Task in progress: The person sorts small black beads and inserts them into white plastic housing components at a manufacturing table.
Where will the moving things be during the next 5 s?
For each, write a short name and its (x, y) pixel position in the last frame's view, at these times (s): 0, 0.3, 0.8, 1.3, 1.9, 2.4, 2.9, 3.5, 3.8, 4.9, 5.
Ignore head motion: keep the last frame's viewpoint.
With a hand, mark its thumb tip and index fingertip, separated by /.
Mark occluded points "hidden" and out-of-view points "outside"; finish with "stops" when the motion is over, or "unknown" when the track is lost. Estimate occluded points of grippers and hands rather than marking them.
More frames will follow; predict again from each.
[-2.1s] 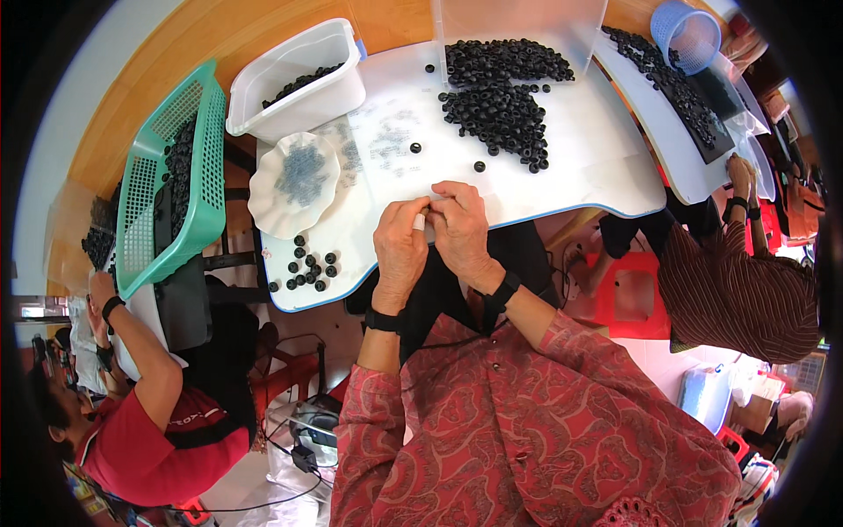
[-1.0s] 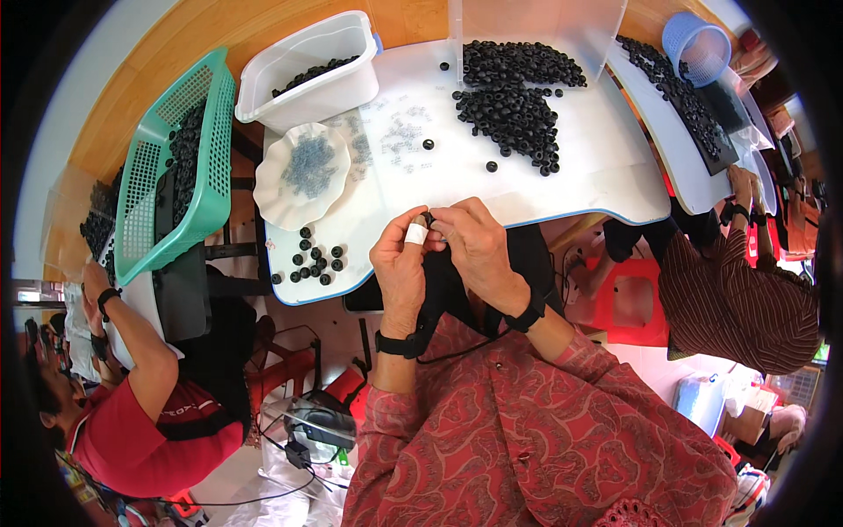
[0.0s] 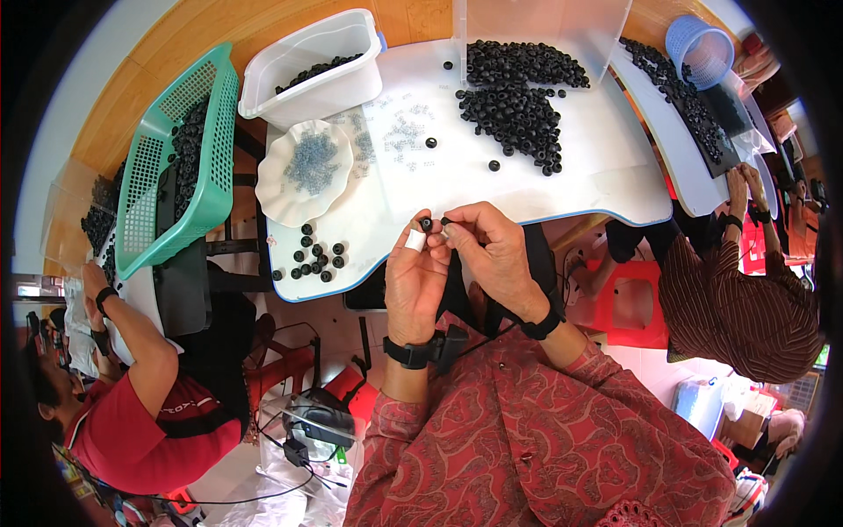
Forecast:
black round plastic cap: (425, 223) (428, 226) (439, 231) (441, 229) (445, 227) (451, 234) stops
small black bead insert: (445, 221) (451, 219) (459, 220) (478, 175) (469, 150) stops
left hand: (416, 227)/(423, 209) (418, 229)/(425, 211) (429, 234)/(437, 217) (432, 232)/(441, 215) (435, 230)/(444, 213) (446, 238)/(450, 220) stops
right hand: (452, 228)/(451, 220) (458, 224)/(450, 214) (461, 224)/(457, 216) (483, 183)/(486, 173) (469, 231)/(461, 224) (471, 239)/(463, 234) (514, 212)/(512, 197) (521, 167)/(531, 153) (517, 160)/(525, 148) (509, 179)/(512, 170) (509, 177)/(514, 168)

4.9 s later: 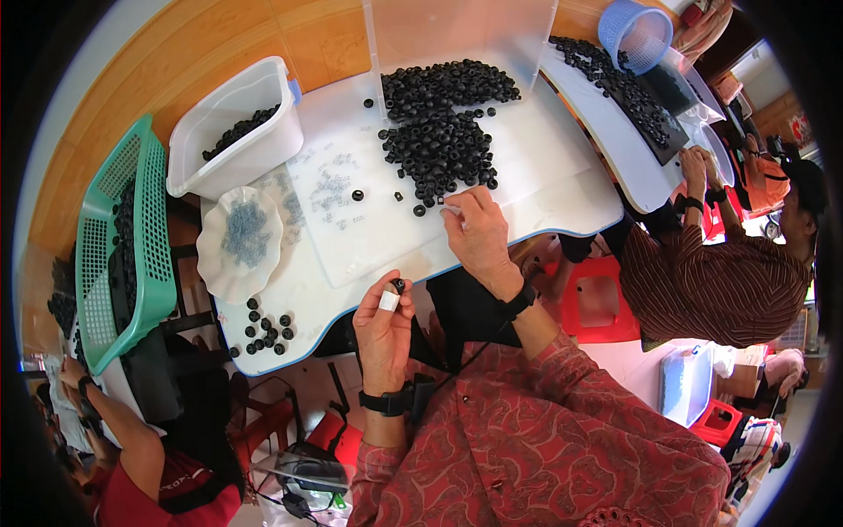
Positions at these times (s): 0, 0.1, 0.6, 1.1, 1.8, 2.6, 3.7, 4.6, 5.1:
small black bead insert: hidden hidden hidden hidden (428, 255) (404, 292) stops
right hand: (445, 215)/(447, 205) (445, 213)/(449, 203) (440, 208)/(445, 203) (437, 204)/(444, 200) (432, 261)/(431, 253) (416, 292)/(407, 285) (413, 290)/(406, 283) (410, 296)/(403, 288) (414, 296)/(410, 292)

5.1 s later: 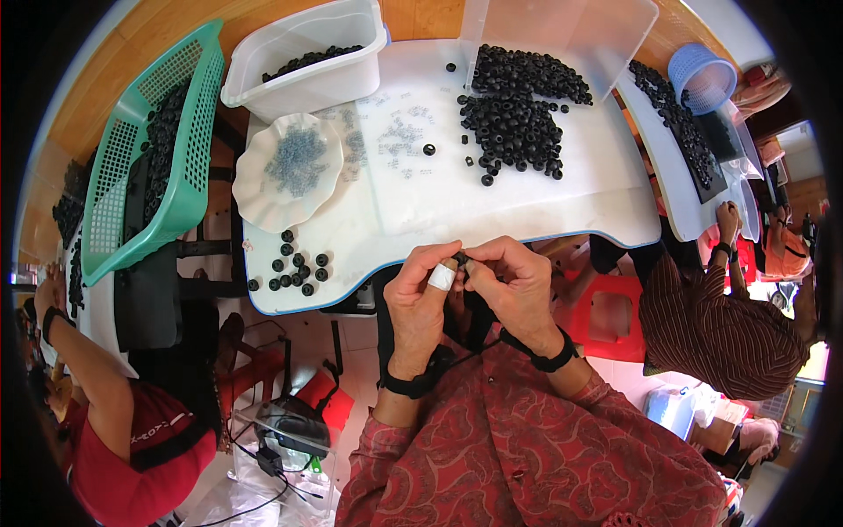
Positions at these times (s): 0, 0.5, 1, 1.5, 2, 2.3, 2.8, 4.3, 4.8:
black round plastic cap: (458, 260) (459, 261) (458, 261) (458, 269) (453, 265) (455, 275) (458, 280) (428, 226) hidden
left hand: (451, 263)/(453, 242) (448, 262)/(454, 245) (452, 267)/(457, 247) (450, 269)/(454, 252) (447, 269)/(449, 250) (445, 273)/(452, 258) (446, 282)/(456, 265) (417, 231)/(424, 214) (421, 222)/(429, 205)
right hand: (472, 262)/(468, 256) (471, 265)/(469, 260) (468, 266)/(466, 262) (473, 270)/(466, 263) (467, 271)/(467, 265) (469, 279)/(472, 268) (460, 295)/(442, 257) (438, 229)/(442, 226) (442, 220)/(444, 218)

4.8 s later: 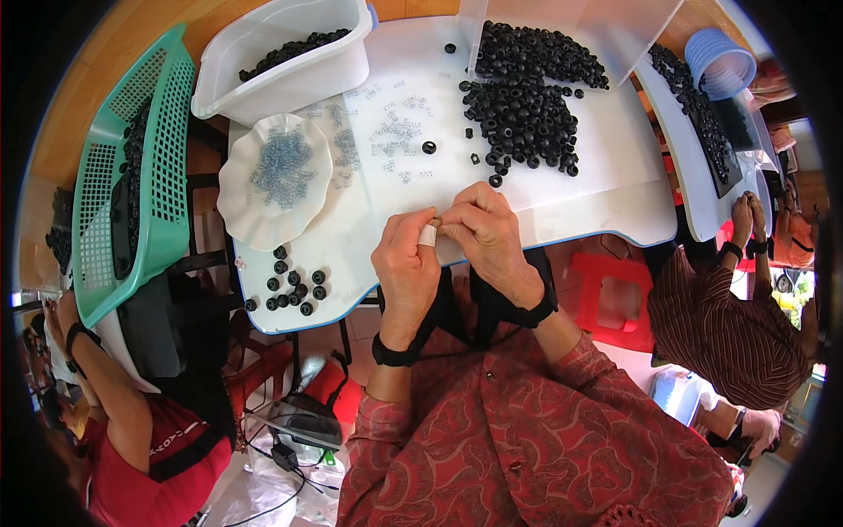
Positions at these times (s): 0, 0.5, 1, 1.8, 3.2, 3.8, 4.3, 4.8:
left hand: (423, 228)/(431, 209) (429, 234)/(438, 213) (448, 248)/(441, 224) (458, 251)/(447, 226) (442, 269)/(444, 241) (452, 275)/(452, 251) (446, 277)/(449, 259) (444, 277)/(449, 256)
right hand: (446, 223)/(449, 222) (454, 226)/(452, 225) (433, 237)/(421, 218) (415, 231)/(410, 241) (473, 266)/(470, 261) (473, 271)/(474, 269) (466, 278)/(471, 277) (466, 272)/(466, 273)

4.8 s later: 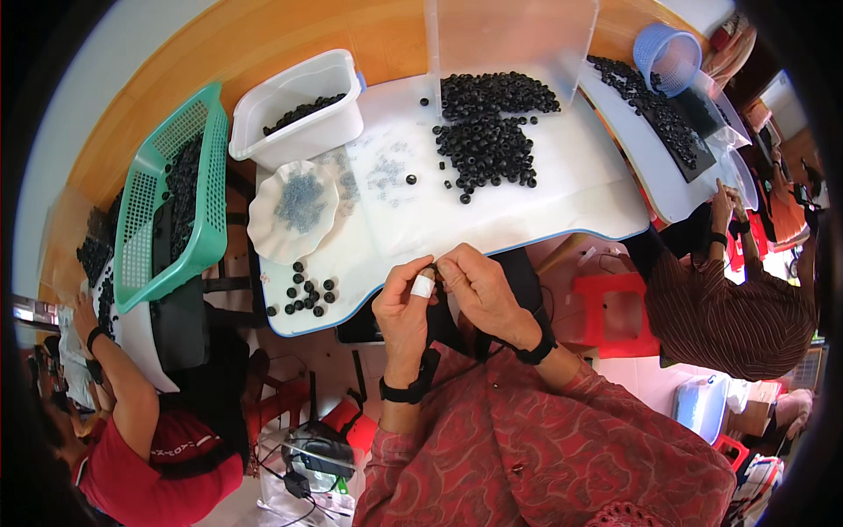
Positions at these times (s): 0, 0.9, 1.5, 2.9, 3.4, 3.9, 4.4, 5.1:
black round plastic cap: (433, 267) (345, 101) hidden hidden hidden hidden hidden hidden
left hand: (428, 275)/(430, 258) (394, 249)/(395, 236) (396, 248)/(395, 237) (390, 253)/(390, 240) stops
right hand: (443, 267)/(445, 269) (358, 115)/(364, 126) (481, 200)/(480, 197) (525, 197)/(532, 186) (509, 198)/(516, 191) (532, 192)/(536, 183) (529, 192)/(532, 179) (530, 194)/(533, 186)

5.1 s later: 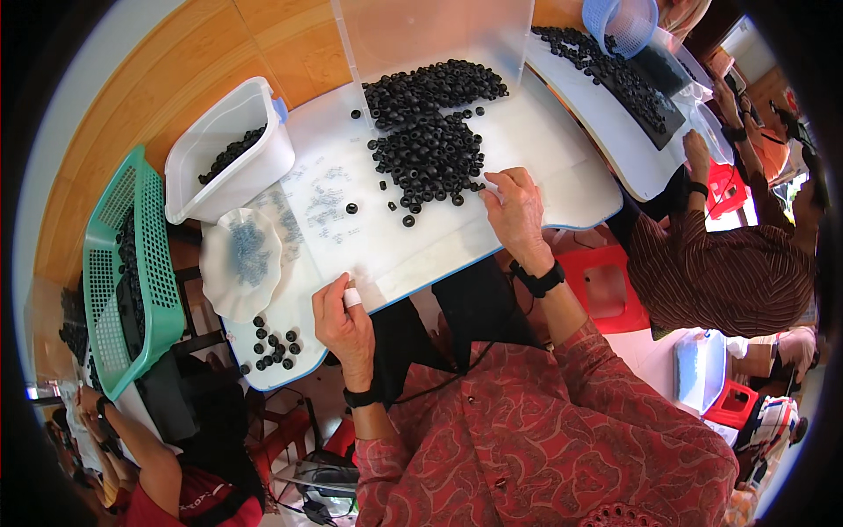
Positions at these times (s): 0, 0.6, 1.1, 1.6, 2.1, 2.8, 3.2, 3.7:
black plastic bead: (481, 186) (462, 217) (392, 288) (398, 287) hidden hidden hidden (353, 302)
left hand: (345, 292)/(344, 276) (353, 292)/(347, 277) (385, 298)/(386, 279) (394, 298)/(391, 281) (392, 294)/(394, 276) (358, 295)/(357, 281) (351, 299)/(351, 278) (342, 305)/(351, 291)
right hand: (486, 194)/(488, 185) (468, 220)/(468, 217) (399, 289)/(396, 290) (401, 285)/(395, 291) (404, 276)/(398, 287) (371, 235)/(367, 227) (368, 231)/(372, 227) (377, 247)/(381, 242)

